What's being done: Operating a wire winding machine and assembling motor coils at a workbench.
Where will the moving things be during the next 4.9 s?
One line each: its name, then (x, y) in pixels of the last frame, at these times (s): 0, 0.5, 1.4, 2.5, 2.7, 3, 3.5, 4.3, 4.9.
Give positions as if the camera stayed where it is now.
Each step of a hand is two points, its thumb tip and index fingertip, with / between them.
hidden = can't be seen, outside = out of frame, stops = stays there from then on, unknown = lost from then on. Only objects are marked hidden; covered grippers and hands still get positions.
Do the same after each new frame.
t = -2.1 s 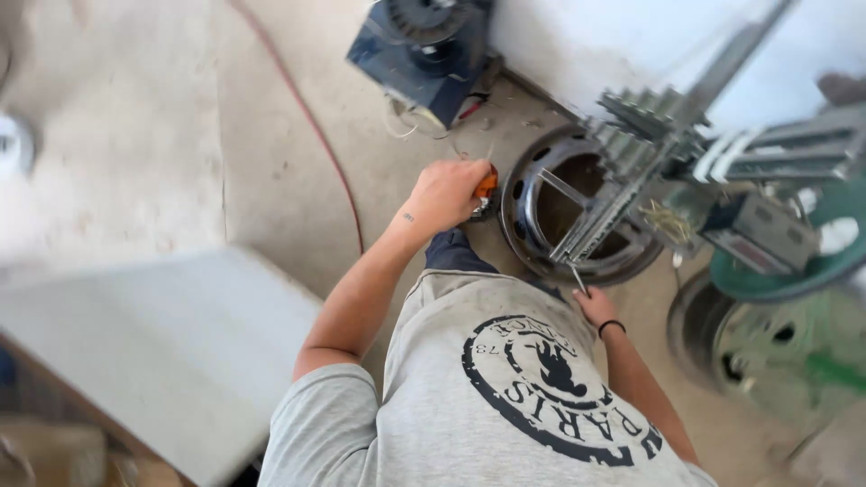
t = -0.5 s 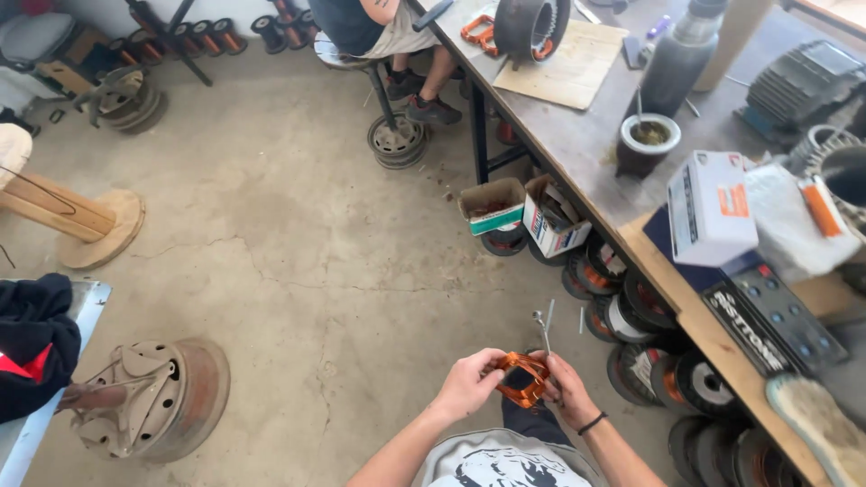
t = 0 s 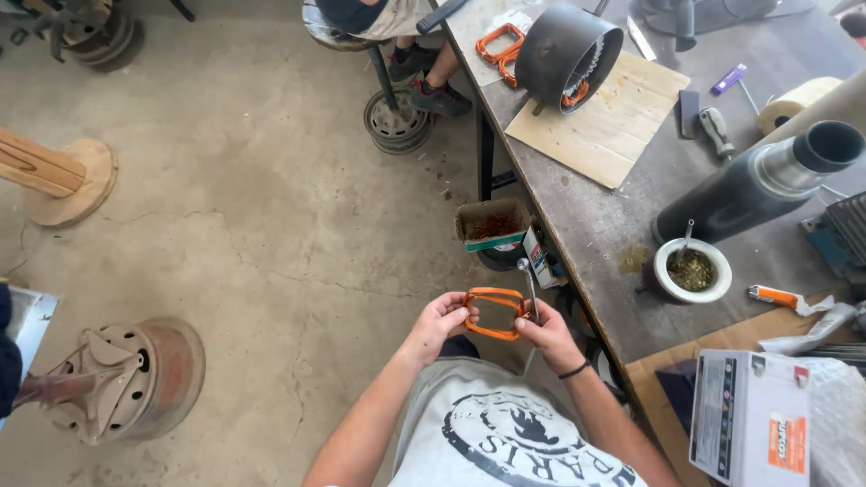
copper wire coil: (495, 313) (533, 192) (583, 182) (687, 178) stops
copper wire coil: (499, 43) (499, 43) (499, 43) (499, 43) (499, 43) (499, 43) (499, 43) outside (676, 108)
steel wrench: (529, 291) (569, 201) (632, 182) (613, 227) (612, 230) (619, 223) (616, 227) (608, 224) (619, 212)
left hand: (466, 311)/(471, 298) (513, 187)/(525, 177) (560, 183)/(573, 182) (667, 118)/(682, 110) (703, 36)/(720, 32) outside outside outside (665, 125)/(665, 123)
right hand: (514, 320)/(515, 310) (542, 210)/(554, 213) (610, 190)/(631, 188) (606, 226)/(612, 229) (606, 229)/(610, 229) (610, 224)/(614, 224) (608, 226)/(614, 226) (604, 225)/(612, 226) (613, 213)/(619, 213)

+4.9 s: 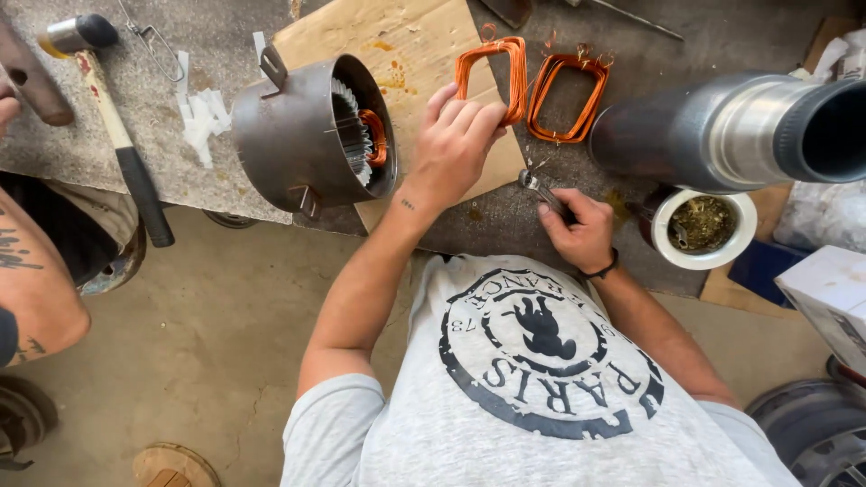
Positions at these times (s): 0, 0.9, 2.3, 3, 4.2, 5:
copper wire coil: (490, 81) (488, 129) stops
copper wire coil: (265, 168) (265, 168) (508, 121) (440, 32) (459, 58) (459, 58)
cylindrical motor stator housing: (314, 134) (314, 134) (314, 134) (314, 134) (309, 136) (297, 144)
left hand: (507, 124)/(500, 114) (299, 221)/(299, 206) (501, 163)/(502, 143) (436, 62)/(447, 46) (365, 172)/(369, 153) (417, 210)/(398, 170)

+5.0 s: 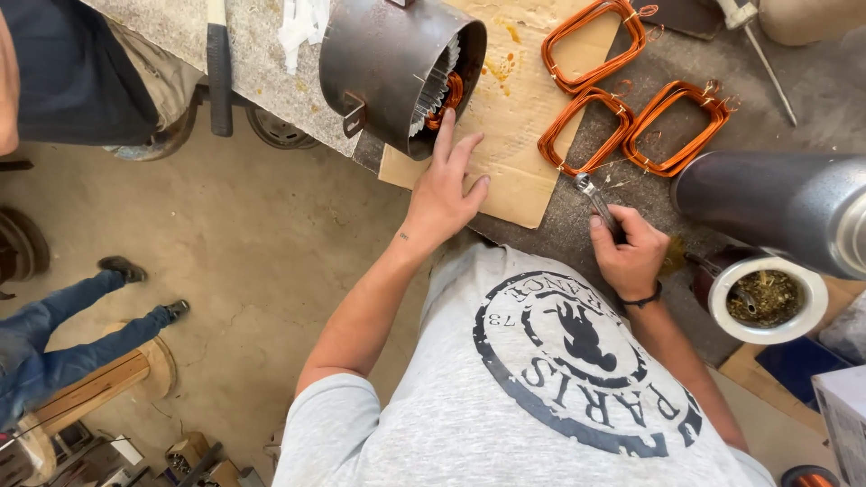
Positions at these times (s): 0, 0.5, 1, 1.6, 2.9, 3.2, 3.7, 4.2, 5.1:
left hand: (483, 181)/(479, 134) (543, 198)/(573, 161) (597, 153)/(629, 128) (518, 176)/(529, 144) (508, 133)/(501, 77) (509, 133)/(502, 78) (512, 131)/(498, 72) (512, 130)/(490, 67) (517, 153)/(520, 113)

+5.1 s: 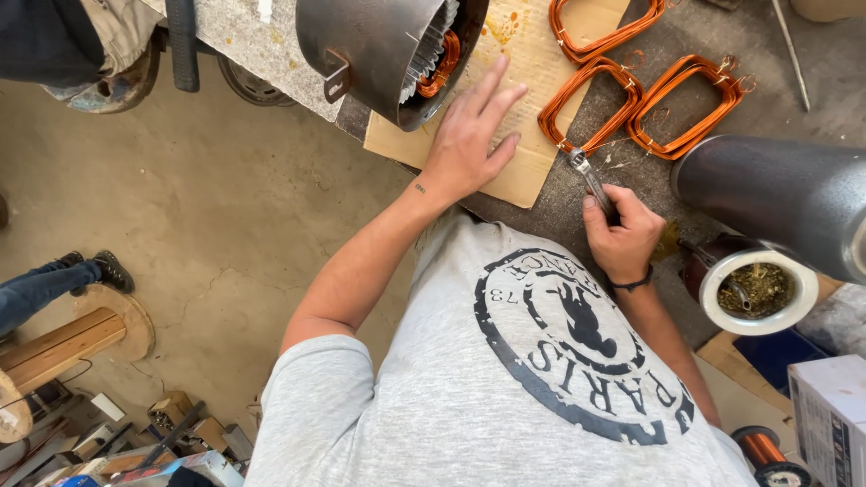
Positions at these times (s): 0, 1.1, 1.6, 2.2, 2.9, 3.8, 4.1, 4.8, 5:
left hand: (516, 131)/(522, 87) (516, 162)/(523, 129) (510, 161)/(527, 136) outside/(337, 1) outside outside outside (327, 7)/(330, 5) (322, 13)/(331, 10)

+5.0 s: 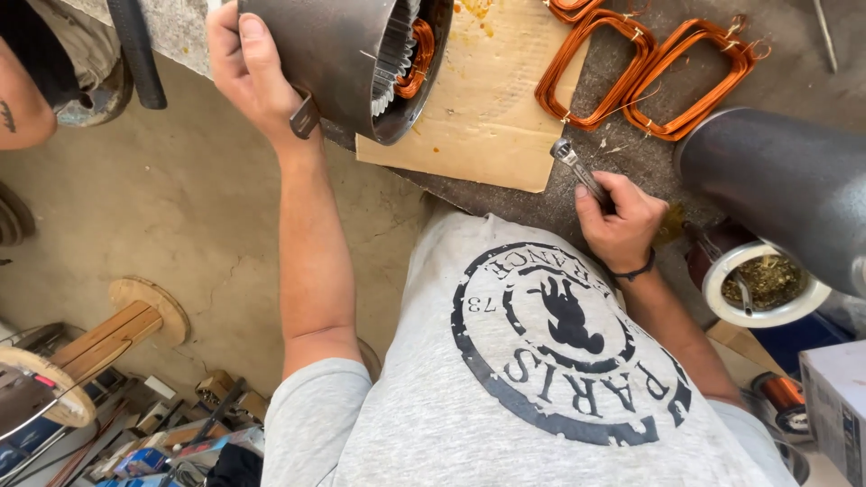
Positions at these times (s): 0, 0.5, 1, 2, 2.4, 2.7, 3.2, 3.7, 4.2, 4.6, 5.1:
steel wrench: (582, 173) (583, 164) (574, 161) (549, 186) (569, 194) (592, 273) (403, 416) (418, 483) (497, 479) outside outside
cylindrical motor stator housing: (345, 57) (333, 56) (330, 36) (361, 65) (361, 65) (361, 65) (361, 65) hidden hidden hidden hidden
left hand: (249, 26)/(263, 16) (245, 39)/(258, 28) (256, 64)/(271, 29) (482, 212)/(488, 216) (535, 204)/(571, 195) (564, 273)/(572, 272) (396, 429)/(406, 408) outside/(420, 477) outside/(505, 477) outside outside
right hand: (582, 186)/(593, 178) (581, 181)/(591, 175) (577, 170)/(586, 170) (529, 307)/(550, 296) (497, 346)/(502, 340) (426, 346)/(427, 338) (419, 378)/(424, 369) (422, 450)/(424, 440) (491, 486)/(487, 479) outside outside

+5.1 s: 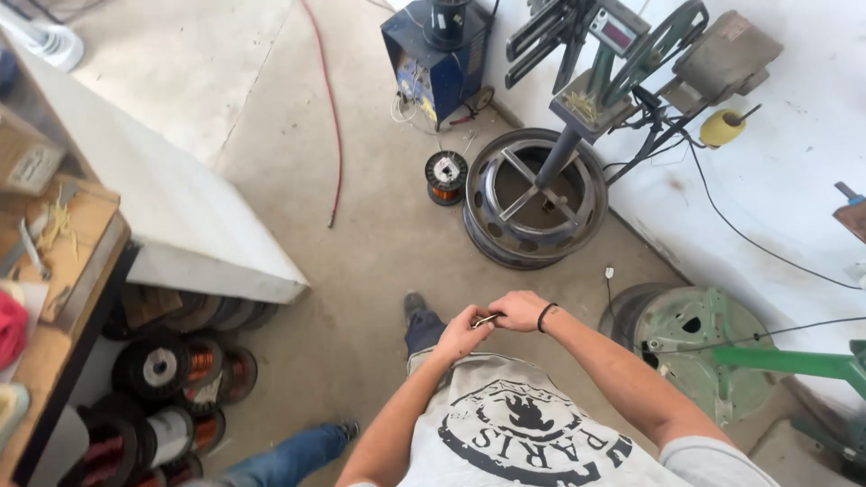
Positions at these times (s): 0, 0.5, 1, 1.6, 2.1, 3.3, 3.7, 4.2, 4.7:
steel wrench: (486, 319) (560, 290) (549, 270) (565, 78) (554, 78) hidden hidden hidden hidden
winding machine arm with stepped coil forms: (548, 38) (548, 38) (548, 50) (562, 58) (554, 97) (562, 103) stops
left hand: (492, 326)/(490, 316) (457, 118)/(463, 117) outside outside outside outside stops
right hand: (495, 321)/(494, 320) (552, 295)/(553, 302) (551, 272)/(545, 277) (563, 60)/(556, 64) (536, 63)/(556, 71) (570, 47)/(578, 42) (569, 50)/(575, 46) (570, 52)/(575, 49) (572, 56)/(575, 52)

